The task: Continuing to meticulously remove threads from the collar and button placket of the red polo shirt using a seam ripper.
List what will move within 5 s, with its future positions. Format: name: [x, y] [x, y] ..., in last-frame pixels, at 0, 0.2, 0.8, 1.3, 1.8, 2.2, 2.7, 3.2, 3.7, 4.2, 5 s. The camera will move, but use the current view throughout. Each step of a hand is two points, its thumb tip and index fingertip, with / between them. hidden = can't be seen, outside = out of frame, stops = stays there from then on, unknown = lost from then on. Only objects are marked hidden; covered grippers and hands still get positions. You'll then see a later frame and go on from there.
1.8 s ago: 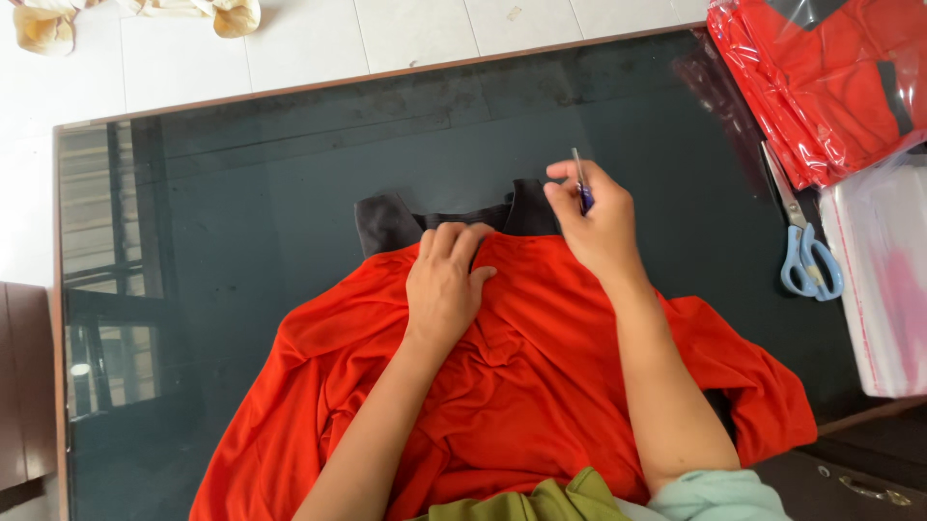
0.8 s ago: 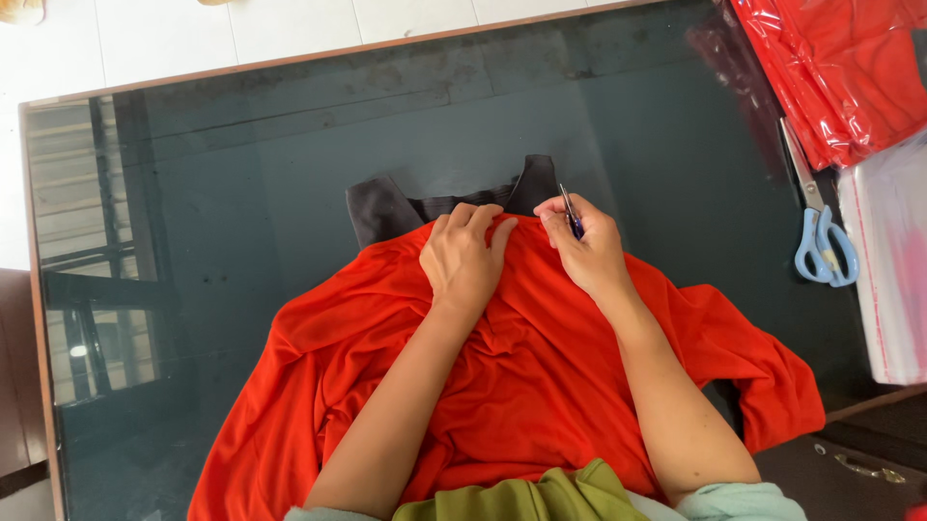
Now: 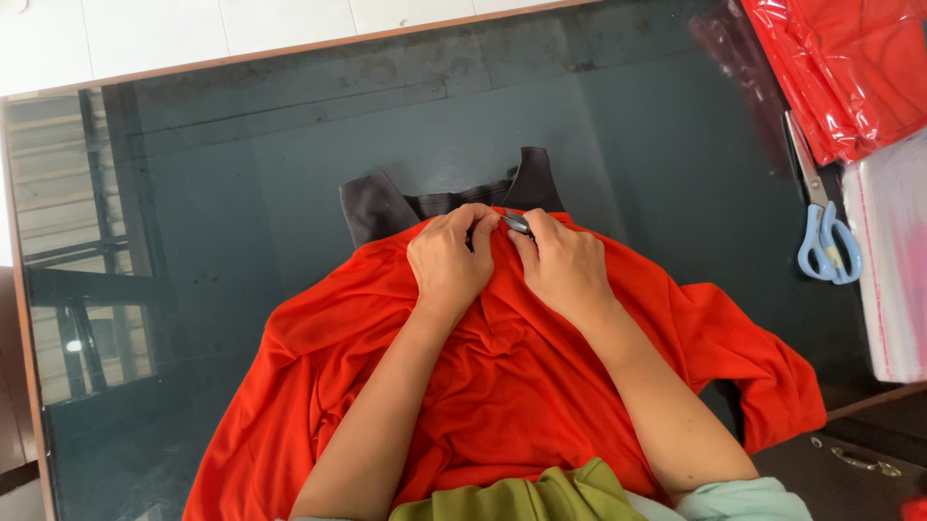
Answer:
small dark thread snips: [519, 224] [516, 225] [527, 214] [532, 213] [534, 219] [506, 242] [505, 232] [542, 210] [507, 245] stops
left hand: [491, 222]/[491, 233] [492, 225]/[491, 233] [488, 212]/[487, 213] [497, 254]/[498, 250] [484, 234]/[480, 246] [485, 230]/[479, 240] [475, 226]/[478, 235] [484, 245]/[485, 245] [476, 242]/[473, 249] [472, 241]/[474, 249] [453, 232]/[461, 238]
right hand: [519, 245]/[532, 242] [517, 241]/[530, 245] [525, 232]/[534, 235] [524, 231]/[535, 235] [525, 236]/[533, 239] [504, 265]/[513, 255] [506, 247]/[519, 252] [533, 228]/[535, 242] [512, 264]/[520, 259] [509, 264]/[521, 261] [505, 260]/[515, 257]

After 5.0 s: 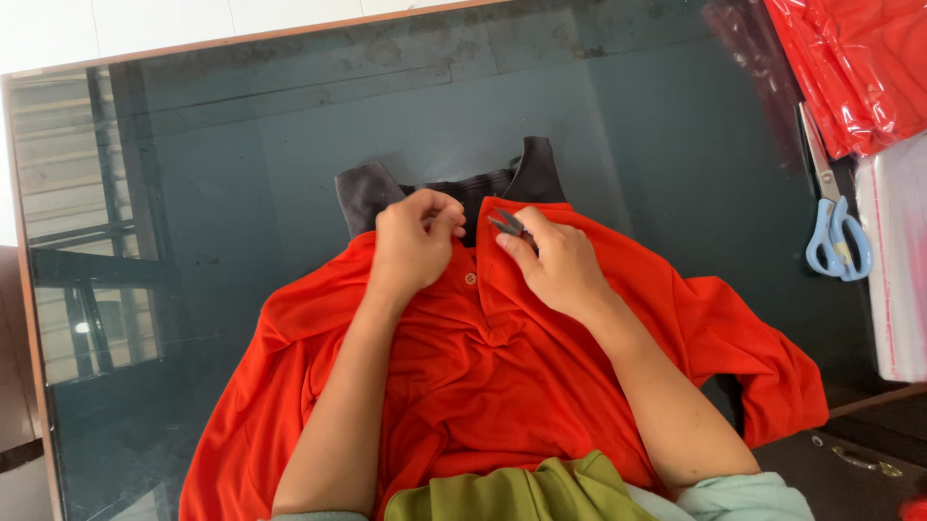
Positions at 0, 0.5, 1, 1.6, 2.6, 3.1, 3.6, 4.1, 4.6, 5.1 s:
red long-sleeved polo shirt with dark collar and cuffs: [495, 376] [495, 376] [495, 376] [494, 374] [488, 405] stops
small dark thread snips: [513, 227] [538, 200] [574, 199] [596, 200] [596, 392] [589, 390] [606, 396] [609, 395] [585, 403] [571, 412]
left hand: [455, 217]/[463, 223] [57, 405]/[97, 432] [38, 429]/outside [489, 264]/[494, 265] [519, 391]/[522, 380] [510, 386]/[514, 386] [502, 384]/[508, 383] [539, 430]/[533, 398] [525, 395]/[525, 392] [522, 397]/[515, 418]
right hand: [506, 247]/[518, 245] [527, 214]/[547, 237] [534, 203]/[544, 211] [548, 202]/[554, 202] [553, 382]/[554, 383] [552, 381]/[550, 378] [565, 388]/[564, 384] [570, 386]/[570, 383] [544, 399]/[542, 390] [536, 398]/[539, 392]

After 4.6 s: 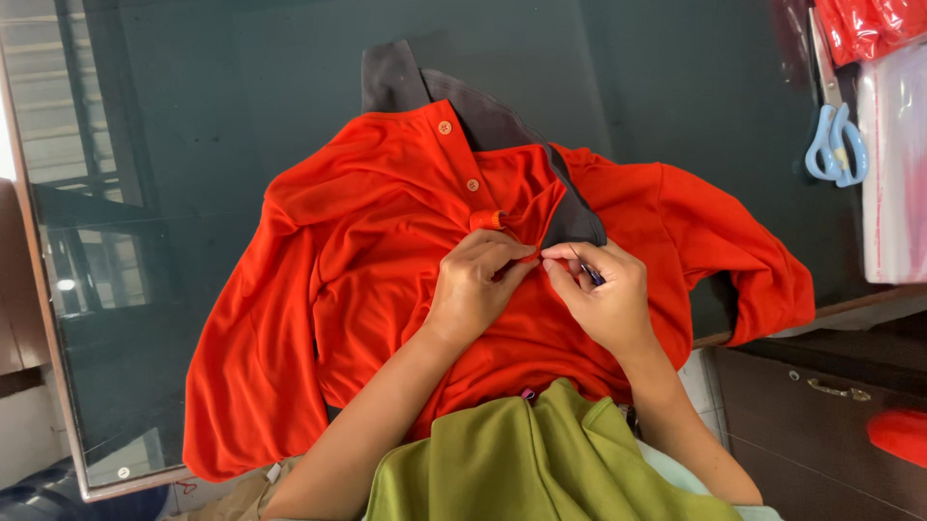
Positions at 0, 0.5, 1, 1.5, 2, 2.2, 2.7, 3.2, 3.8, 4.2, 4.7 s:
red long-sleeved polo shirt with dark collar and cuffs: [490, 300] [489, 300] [489, 300] [486, 299] [488, 300] [487, 299] [486, 299] [491, 311] [488, 314] [495, 330] [492, 337]
small dark thread snips: [591, 272] [578, 280] [565, 275] [594, 280] [608, 283] [573, 282] [754, 351] [597, 233] [578, 244] [595, 314] [579, 349]
left hand: [533, 263]/[533, 259] [532, 259]/[524, 279] [531, 259]/[526, 277] [524, 255]/[518, 278] [526, 251]/[516, 251] [526, 254]/[515, 252] [514, 254]/[513, 242] [531, 308]/[538, 301] [506, 243]/[485, 257] [491, 338]/[488, 314] [460, 321]/[471, 330]
right hand: [551, 272]/[549, 260] [543, 270]/[547, 261] [547, 270]/[545, 270] [556, 282]/[554, 274] [561, 281]/[560, 268] [537, 272]/[539, 272] [692, 381]/[705, 386] [570, 225]/[558, 210] [565, 231]/[562, 236] [572, 291]/[575, 297] [556, 319]/[551, 339]

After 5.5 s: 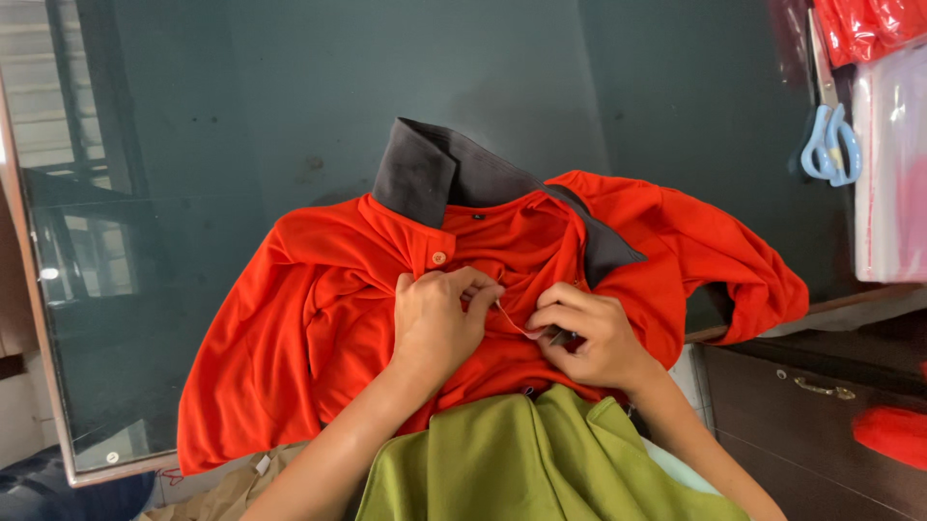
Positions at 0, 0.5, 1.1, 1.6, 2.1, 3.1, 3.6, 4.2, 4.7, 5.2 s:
red long-sleeved polo shirt with dark collar and cuffs: [487, 333] [484, 337] [483, 337] [485, 338] [487, 336] [488, 337] [492, 315] [486, 71] [480, 86] [506, 112]
small dark thread snips: [559, 336] [524, 314] [508, 295] [504, 298] [498, 299] [674, 267] [659, 143] [634, 140] [616, 138] [702, 165]
left hand: [498, 299]/[493, 300] [479, 297]/[477, 303] [478, 302]/[474, 307] [474, 298]/[470, 306] [483, 305]/[478, 311] [82, 324]/outside [315, 291]/[276, 272] outside [353, 154]/[347, 136] [379, 271]/[376, 260]
right hand: [534, 342]/[527, 338] [500, 322]/[504, 317] [506, 312]/[513, 300] [504, 319]/[512, 304] [506, 315]/[510, 306] [632, 269]/[648, 232] [621, 159]/[632, 107] outside [588, 141]/[597, 112] [669, 174]/[678, 159]

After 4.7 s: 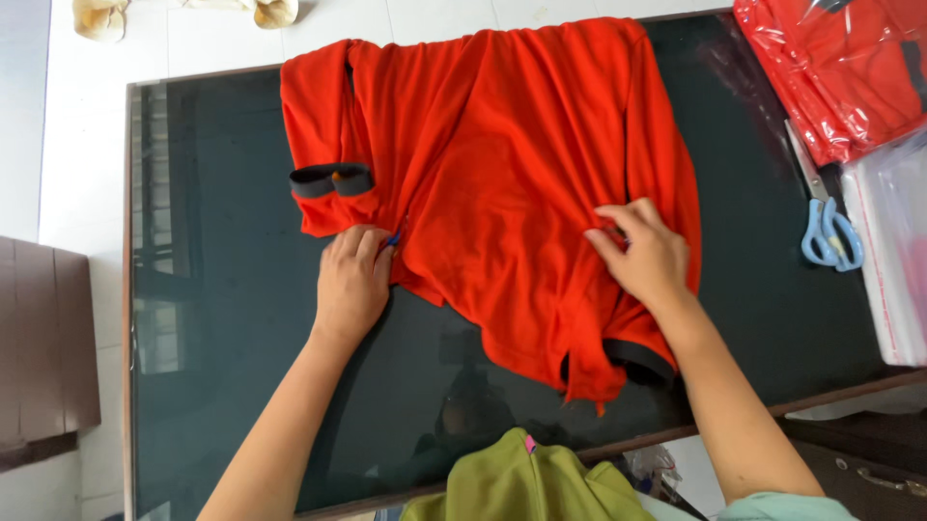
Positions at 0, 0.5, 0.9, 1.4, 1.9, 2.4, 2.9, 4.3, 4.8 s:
red long-sleeved polo shirt with dark collar and cuffs: [500, 195] [524, 208] [508, 221] [513, 220] [513, 227] [521, 228] [518, 229] [527, 215] [515, 232]
small dark thread snips: [620, 237] [704, 256] [598, 308] [479, 328] [484, 326] [511, 332] [507, 342] [581, 336] [513, 384]
left hand: [394, 256]/[389, 242] [415, 360]/[412, 351] [366, 353]/[339, 347] [422, 411]/[407, 375] [419, 390]/[404, 377] [428, 393]/[431, 392] [408, 402]/[420, 416] [308, 403]/[317, 413] [455, 436]/[417, 404]
right hand: [595, 240]/[601, 216] [674, 264]/[681, 250] [559, 304]/[558, 293] [448, 344]/[454, 352] [456, 337]/[457, 347] [478, 340]/[476, 353] [472, 354]/[488, 327] [549, 343]/[549, 361] [471, 382]/[482, 399]

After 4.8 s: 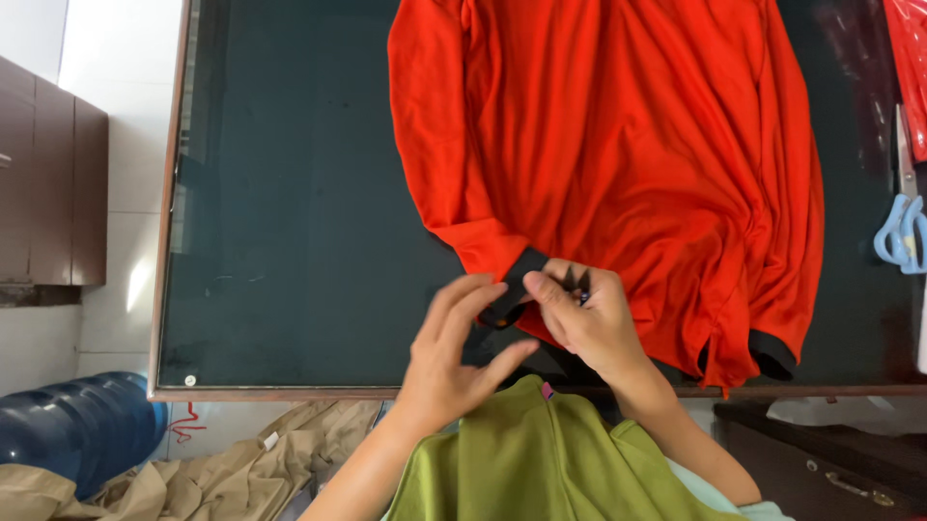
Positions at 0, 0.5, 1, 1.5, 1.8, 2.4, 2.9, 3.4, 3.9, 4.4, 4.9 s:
red long-sleeved polo shirt with dark collar and cuffs: [608, 145] [599, 148] [599, 153] [602, 149] [603, 148] [631, 147] [601, 140] [601, 135] [580, 140] [589, 146] [581, 146]
small dark thread snips: [578, 295] [514, 293] [509, 295] [476, 300] [482, 299] [627, 337] [795, 375] [740, 347] [662, 285] [627, 320] [578, 301]
left hand: [514, 330]/[487, 287] [457, 303]/[449, 282] [439, 304]/[446, 305] [456, 313]/[461, 313] [475, 318]/[477, 318] [229, 317]/[262, 311] [507, 297]/[485, 245] [555, 295]/[558, 263] [541, 296]/[545, 273] [535, 294]/[525, 276] [529, 295]/[524, 281]
right hand: [534, 285]/[540, 306] [482, 303]/[473, 261] [480, 309]/[472, 280] [483, 311]/[480, 295] [495, 313]/[492, 295] [583, 330]/[606, 336] [771, 376]/[781, 333] [701, 337]/[715, 308] [628, 291]/[618, 277] [573, 300]/[583, 276] [532, 296]/[536, 280]

